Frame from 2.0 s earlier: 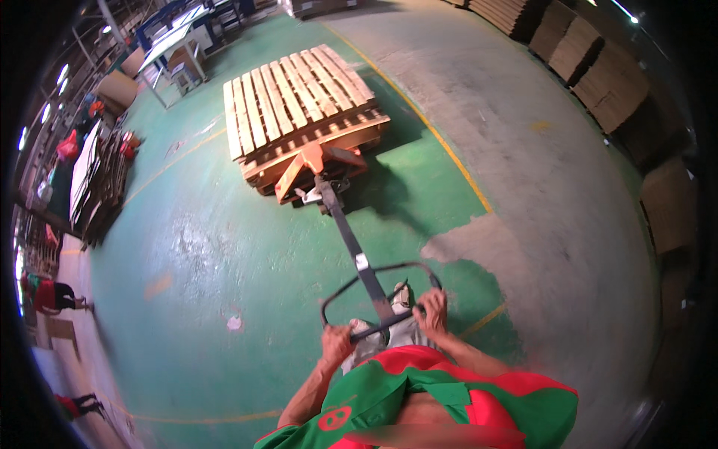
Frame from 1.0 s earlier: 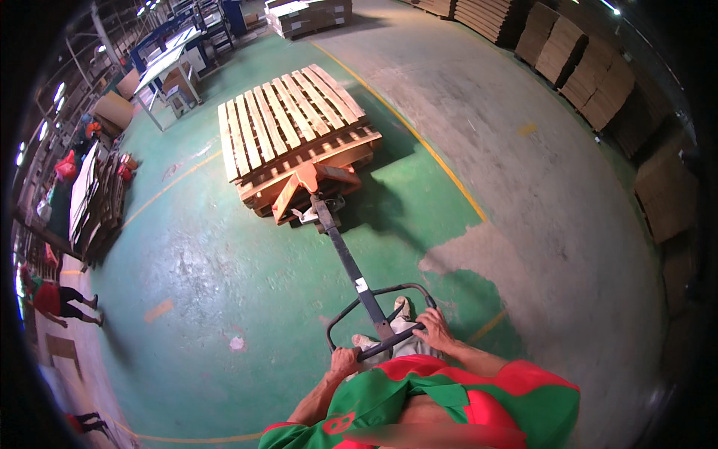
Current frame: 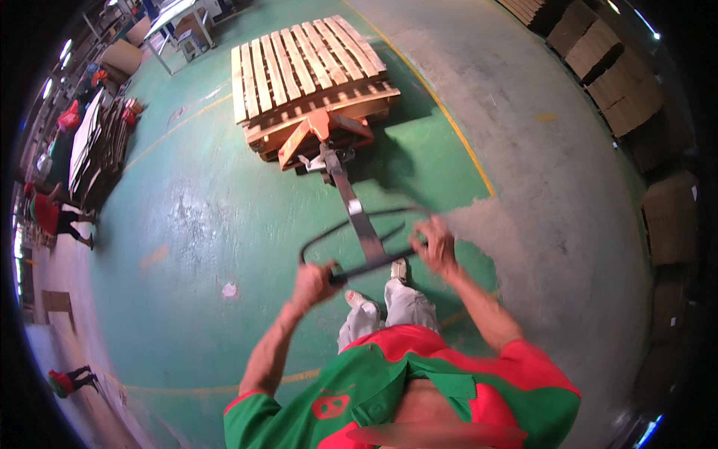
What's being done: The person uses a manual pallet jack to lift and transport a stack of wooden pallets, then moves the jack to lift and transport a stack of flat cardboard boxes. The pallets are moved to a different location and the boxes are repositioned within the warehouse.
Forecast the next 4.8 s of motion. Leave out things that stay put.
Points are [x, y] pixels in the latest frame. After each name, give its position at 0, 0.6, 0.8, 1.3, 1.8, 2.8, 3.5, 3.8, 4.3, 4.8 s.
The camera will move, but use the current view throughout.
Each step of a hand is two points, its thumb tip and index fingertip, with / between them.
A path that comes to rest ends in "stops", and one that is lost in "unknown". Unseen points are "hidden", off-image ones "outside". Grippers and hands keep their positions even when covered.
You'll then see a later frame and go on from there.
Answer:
orange manual pallet jack: [323, 137] [323, 139] [323, 142] [333, 148] [338, 159] [368, 219] [413, 291] [430, 320] [463, 369] [508, 400]
stack of wooden pallets: [311, 76] [308, 79] [304, 81] [300, 88] [315, 96] [337, 155] [399, 241] [419, 287] [464, 355] [524, 394]
left hand: [344, 282]/[336, 268] [361, 323]/[356, 317] [352, 285]/[344, 270] [375, 316]/[375, 316] [369, 283]/[368, 282] [408, 329]/[407, 329] [441, 379]/[441, 378] [462, 385]/[462, 385] [479, 410]/[479, 408] [511, 426]/[511, 425]
right hand: [411, 237]/[418, 228] [409, 297]/[417, 290] [416, 247]/[423, 239] [425, 297]/[433, 289] [416, 262]/[427, 250] [456, 311]/[465, 296] [489, 355]/[495, 340] [504, 359]/[508, 345] [522, 386]/[524, 373] [548, 401]/[550, 392]

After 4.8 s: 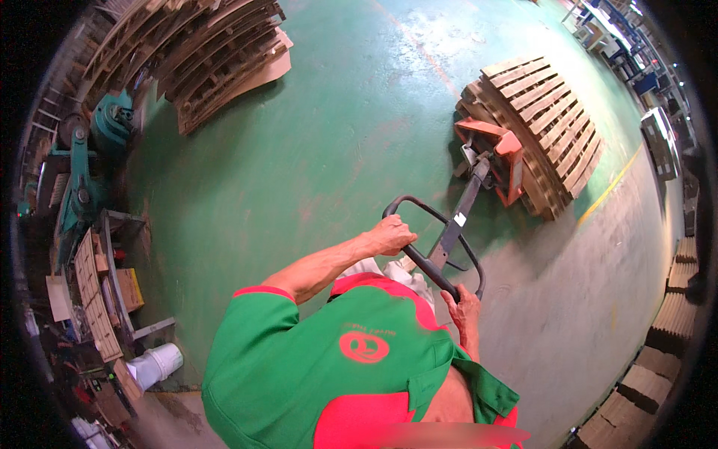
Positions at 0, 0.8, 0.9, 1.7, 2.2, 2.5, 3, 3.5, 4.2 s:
orange manual pallet jack: [496, 154] [443, 204] [446, 206] [380, 225] [315, 279] [278, 291] [256, 334] [280, 334] [278, 333]
stack of wooden pallets: [536, 126] [501, 158] [509, 167] [437, 184] [360, 248] [313, 267] [277, 321] [303, 313] [301, 295]
left hand: [399, 246]/[401, 244] [330, 300]/[334, 297] [321, 301]/[328, 296] [274, 296]/[284, 292] [254, 299]/[254, 292] [222, 272]/[217, 264] [222, 292]/[218, 284] [275, 322]/[273, 325] [334, 357]/[335, 360]
right hand: [443, 294]/[454, 292] [382, 344]/[399, 343] [375, 344]/[393, 344] [327, 347]/[344, 347] [298, 359]/[316, 360] [260, 347]/[274, 348] [269, 370]/[289, 377] [350, 399]/[361, 397] [301, 421]/[310, 424]

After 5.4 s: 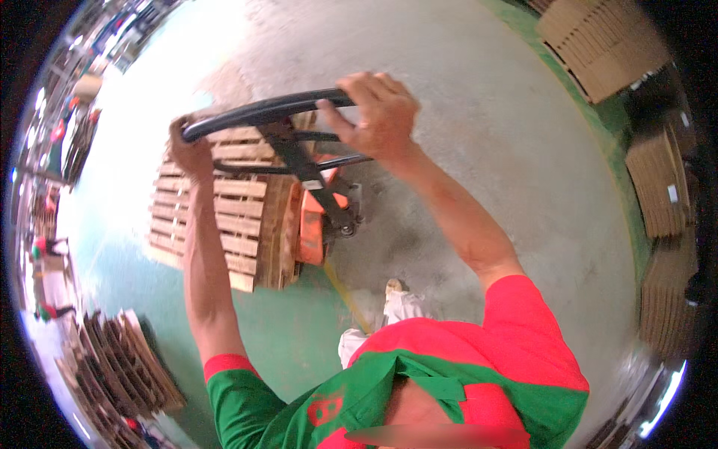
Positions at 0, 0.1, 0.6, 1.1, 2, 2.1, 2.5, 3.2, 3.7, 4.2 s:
orange manual pallet jack: [326, 211] [317, 245] [228, 319] [139, 297] [127, 322] [122, 318] [111, 329] [142, 307] [131, 302] [128, 295]
stack of wooden pallets: [230, 204] [215, 235] [175, 310] [105, 283] [95, 305] [92, 303] [84, 312] [104, 297] [98, 293] [97, 291]
left hand: [198, 118]/[193, 119] [175, 142]/[170, 137] [143, 231]/[136, 227] [100, 235]/[96, 231] [84, 260]/[78, 257] [82, 262]/[76, 259] [78, 289]/[71, 287] [93, 258]/[88, 255] [91, 262]/[84, 262] [90, 262]/[84, 260]
right hand: [329, 102]/[349, 88] [298, 126]/[324, 115] [197, 250]/[217, 244] [114, 223]/[131, 219] [82, 262]/[96, 256] [80, 261]/[92, 256] [64, 267]/[77, 261] [98, 196]/[112, 185] [91, 190]/[103, 181] [86, 199]/[95, 190]

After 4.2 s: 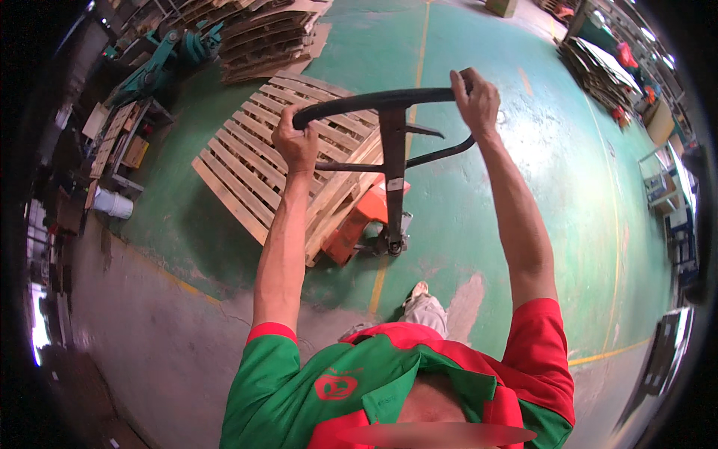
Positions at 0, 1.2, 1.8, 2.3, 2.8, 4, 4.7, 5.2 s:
orange manual pallet jack: [372, 212] [214, 175] [232, 119] [215, 132] [191, 136] [172, 104] [184, 69] [302, 67]
stack of wooden pallets: [280, 163] [162, 146] [193, 95] [184, 114] [150, 127] [143, 96] [226, 130] [226, 130]
left hand: [305, 119]/[303, 108] [181, 121]/[174, 115] [176, 100]/[171, 93] [176, 101]/[172, 96] [170, 95]/[164, 90] [157, 86]/[154, 87] [151, 125]/[150, 123] [334, 210]/[321, 206]
right hand: [450, 75]/[459, 82] [249, 45]/[263, 47] [231, 33]/[246, 33] [228, 45]/[240, 44] [222, 31]/[230, 32] [222, 20]/[228, 21] [220, 50]/[227, 48] [380, 119]/[397, 121]

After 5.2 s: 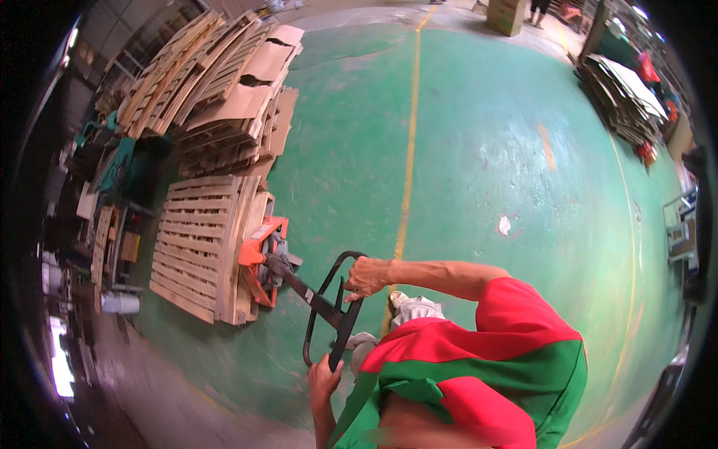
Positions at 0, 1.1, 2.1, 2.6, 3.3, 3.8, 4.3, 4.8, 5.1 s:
orange manual pallet jack: [264, 259] [317, 317] [357, 300] [325, 277] [358, 372] [417, 406] [451, 430] [481, 446] [492, 444]
left hand: [339, 364]/[330, 361] [452, 372]/[448, 369] [459, 317]/[444, 327] [570, 312]/[571, 319] [535, 318]/[536, 322] [555, 346]/[555, 349] [569, 336]/[569, 333] [583, 347]/[581, 336] [600, 355]/[599, 348]
right hand: [347, 302]/[360, 286] [472, 323]/[473, 303] [425, 255]/[422, 250] [352, 258]/[351, 254] [391, 358]/[392, 351] [435, 387]/[437, 380] [466, 415]/[470, 410] [498, 438]/[490, 438] [508, 440]/[502, 439]

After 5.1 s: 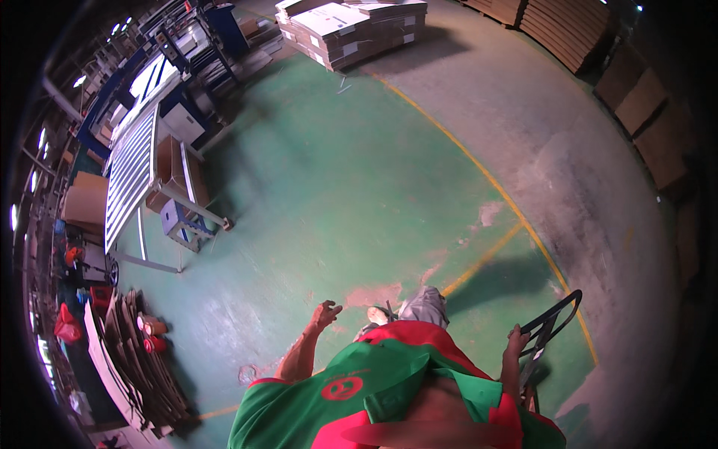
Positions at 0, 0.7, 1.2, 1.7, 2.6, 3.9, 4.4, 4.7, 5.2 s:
orange manual pallet jack: [536, 350] [520, 320] [498, 314] [463, 268] [402, 192] [301, 71] [297, 60] [300, 54] [304, 54]
left hand: [343, 307]/[334, 303] [314, 275]/[308, 275] [303, 237]/[298, 237] [285, 191]/[284, 189] [302, 120]/[310, 116] [313, 53]/[324, 46] [328, 40]/[335, 32] [334, 40]/[339, 33] [345, 53]/[349, 47]
right hand: [518, 324]/[520, 328] [494, 271]/[499, 277] [467, 229]/[473, 234] [424, 193]/[436, 200] [359, 148]/[371, 156] [262, 112]/[268, 110] [252, 98]/[256, 102] [230, 92]/[233, 101] [233, 81]/[228, 92]

